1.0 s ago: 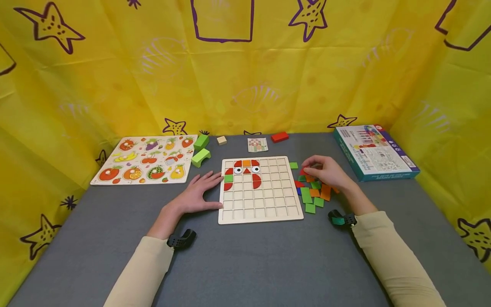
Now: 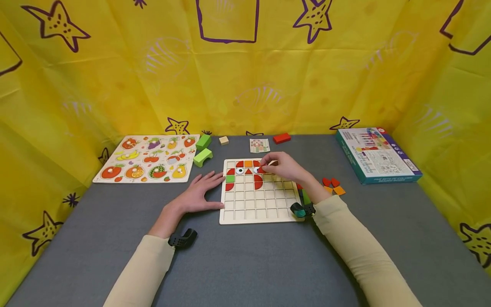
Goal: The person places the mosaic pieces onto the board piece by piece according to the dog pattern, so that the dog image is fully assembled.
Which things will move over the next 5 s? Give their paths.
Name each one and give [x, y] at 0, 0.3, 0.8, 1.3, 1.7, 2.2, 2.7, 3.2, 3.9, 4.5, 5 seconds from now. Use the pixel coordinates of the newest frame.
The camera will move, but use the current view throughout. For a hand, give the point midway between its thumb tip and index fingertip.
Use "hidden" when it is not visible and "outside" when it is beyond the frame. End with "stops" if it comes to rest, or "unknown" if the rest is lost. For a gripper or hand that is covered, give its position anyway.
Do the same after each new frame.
red quarter-circle tile: [261, 171] [250, 173] [241, 178] stops
red quarter-circle tile: [326, 182] [326, 182] [326, 182] [326, 182] [326, 182] [326, 182] [326, 182] [326, 181] [325, 180] [285, 178] [258, 181]
right hand: [259, 168] [248, 171] [237, 175] [235, 179] [239, 177] [270, 169] [301, 169] [320, 179] [318, 179] [282, 176] [254, 180]

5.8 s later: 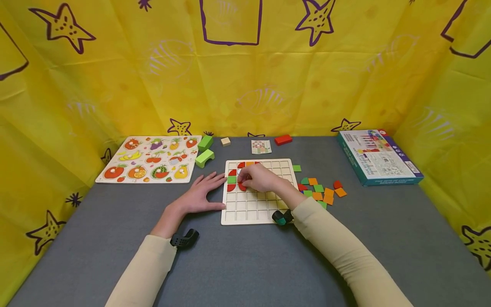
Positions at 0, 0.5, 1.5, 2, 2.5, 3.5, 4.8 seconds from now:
orange square tile: [313, 181] [313, 181] [313, 181] [313, 181] [313, 181] [296, 177] [251, 187]
right hand: [238, 185] [236, 189] [256, 179] [283, 174] [305, 178] [293, 175] [246, 186]

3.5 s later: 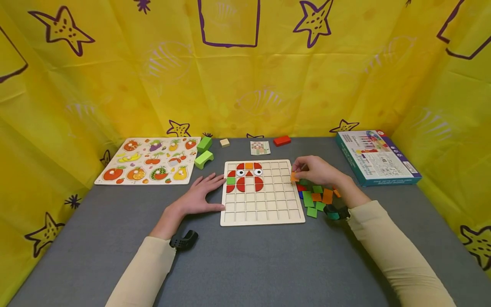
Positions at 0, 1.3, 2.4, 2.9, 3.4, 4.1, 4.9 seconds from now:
orange square tile: [295, 177] [250, 188] stops
green square tile: [318, 189] [318, 189] [318, 189] [318, 189] [317, 189] [297, 186] [252, 195]
right hand: [292, 176] [245, 187] [296, 179] [312, 186] [314, 191] [293, 184] [248, 193]

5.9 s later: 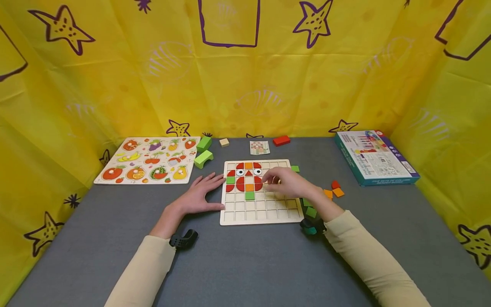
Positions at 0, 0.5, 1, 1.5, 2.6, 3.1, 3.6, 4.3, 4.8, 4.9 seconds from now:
green square tile: [306, 194] [306, 194] [306, 194] [307, 195] [265, 200] [251, 203] stops
right hand: [261, 188] [288, 183] [304, 194] [303, 196] [261, 198] [246, 203] [245, 206] [262, 194] [289, 190] [294, 192]

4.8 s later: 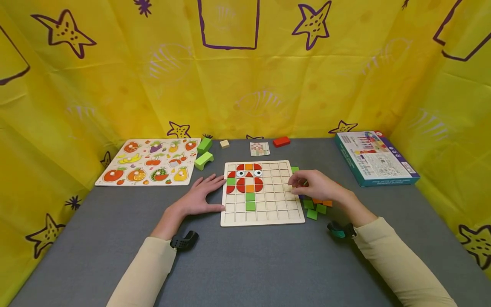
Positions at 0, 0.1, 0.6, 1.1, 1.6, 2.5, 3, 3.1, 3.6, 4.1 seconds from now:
green square tile: [308, 205] [308, 205] [308, 205] [307, 204] [291, 200] [250, 213] stops
right hand: [289, 191] [294, 193] [304, 204] [304, 204] [287, 197] [246, 212] [245, 215] [245, 215] [254, 200] [283, 187]

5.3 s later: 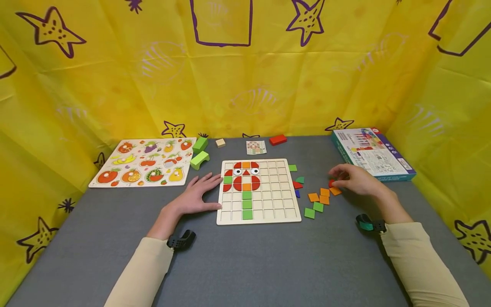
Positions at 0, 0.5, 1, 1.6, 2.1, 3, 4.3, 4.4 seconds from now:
orange square tile: [325, 192] [325, 192] [324, 192] [323, 190] [292, 187] [257, 196] stops
right hand: [330, 181] [323, 190] [321, 194] [321, 189] [287, 186] [252, 195] [305, 195] [309, 197]

